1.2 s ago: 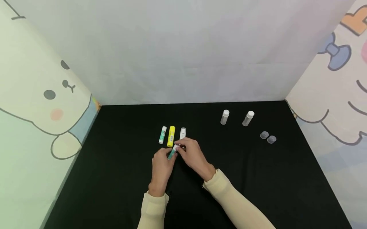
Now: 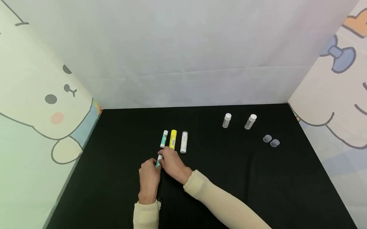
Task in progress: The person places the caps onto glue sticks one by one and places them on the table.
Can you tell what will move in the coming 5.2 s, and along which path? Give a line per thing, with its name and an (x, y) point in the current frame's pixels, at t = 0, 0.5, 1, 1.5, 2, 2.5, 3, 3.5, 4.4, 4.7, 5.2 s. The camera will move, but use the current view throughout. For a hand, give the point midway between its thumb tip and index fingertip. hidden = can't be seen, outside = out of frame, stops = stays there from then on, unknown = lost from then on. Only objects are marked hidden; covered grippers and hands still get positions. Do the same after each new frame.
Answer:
left hand: (158, 167) (158, 166) (157, 164) (158, 158) (167, 154) (189, 148) (202, 144) (207, 139) (212, 136) (215, 134) (220, 128)
right hand: (158, 158) (159, 160) (161, 158) (173, 152) (197, 142) (228, 137) (248, 136) (258, 136) (273, 137) (277, 138) (278, 140)

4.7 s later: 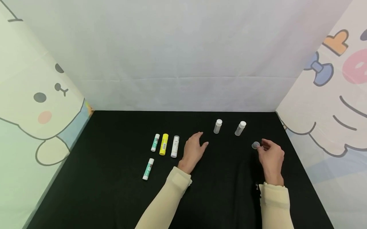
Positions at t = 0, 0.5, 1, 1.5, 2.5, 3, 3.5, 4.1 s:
white glue stick: (218, 127) (218, 127) (218, 127) (218, 127) (217, 127) (217, 128) (215, 131) (212, 134)
clear plastic cap: (256, 146) (256, 146) (256, 146) (256, 146) (255, 145) (251, 143) (244, 141) (236, 140)
left hand: (206, 138) (211, 132) (214, 129) (216, 126) (220, 128) (220, 130) (217, 133) (214, 136)
right hand: (264, 144) (265, 146) (262, 145) (260, 144) (259, 145) (255, 142) (249, 140) (242, 139)

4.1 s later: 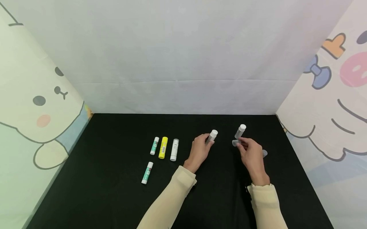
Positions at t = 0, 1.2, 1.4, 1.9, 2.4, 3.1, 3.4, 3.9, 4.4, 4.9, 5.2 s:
white glue stick: (212, 137) (203, 146) (202, 147) (200, 152) (197, 155) (193, 157) (190, 159) (188, 162) (187, 164) stops
clear plastic cap: (236, 143) (222, 142) (219, 142) (213, 143) (207, 146) (200, 148) (196, 151) (193, 153) (192, 156) (191, 157) (190, 158)
left hand: (213, 139) (206, 148) (205, 150) (202, 154) (200, 158) (196, 160) (193, 162) (190, 164) (189, 166) stops
right hand: (241, 142) (226, 142) (223, 142) (217, 143) (210, 146) (203, 149) (199, 150) (195, 153) (193, 156) (192, 157) (191, 158)

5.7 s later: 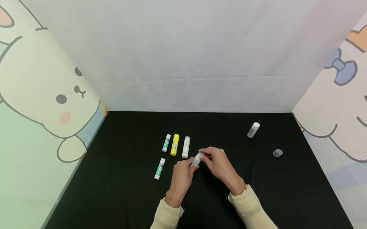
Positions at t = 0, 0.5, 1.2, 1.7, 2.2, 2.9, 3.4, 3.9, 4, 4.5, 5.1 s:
white glue stick: (196, 162) (191, 163) (183, 164) (177, 166) (174, 168) (171, 169) stops
clear plastic cap: (200, 156) (195, 156) (187, 157) (180, 159) (176, 161) (172, 162) stops
left hand: (198, 165) (194, 165) (186, 167) (179, 171) (174, 175) (171, 176) (171, 177) (170, 177) (170, 177) (171, 173) (182, 163)
right hand: (200, 156) (196, 156) (187, 157) (180, 159) (173, 163) (169, 165) (169, 165) (169, 165) (169, 165) (172, 163) (191, 153)

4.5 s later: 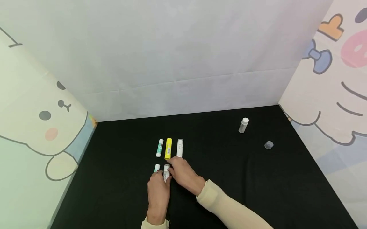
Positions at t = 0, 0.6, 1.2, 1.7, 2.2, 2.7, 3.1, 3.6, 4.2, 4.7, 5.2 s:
left hand: (166, 178) (176, 166) (192, 158) (201, 150) (210, 146) (217, 142) (222, 139) (227, 135) (234, 131) (238, 130) (242, 128)
right hand: (167, 167) (185, 155) (212, 145) (229, 141) (245, 139) (257, 139) (264, 140) (270, 140) (273, 141) (272, 144) (270, 144)

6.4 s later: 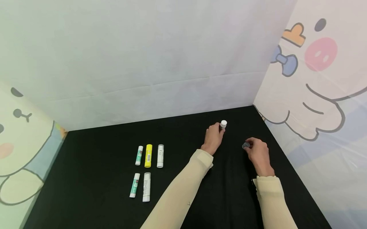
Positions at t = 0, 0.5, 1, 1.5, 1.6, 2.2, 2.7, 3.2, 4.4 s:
white glue stick: hidden (222, 127) (220, 129) (215, 130) (214, 131) (210, 135) (204, 140) (199, 144) (189, 154)
clear plastic cap: hidden (246, 146) (244, 144) (238, 142) (237, 142) (231, 140) (225, 139) (220, 139) (201, 143)

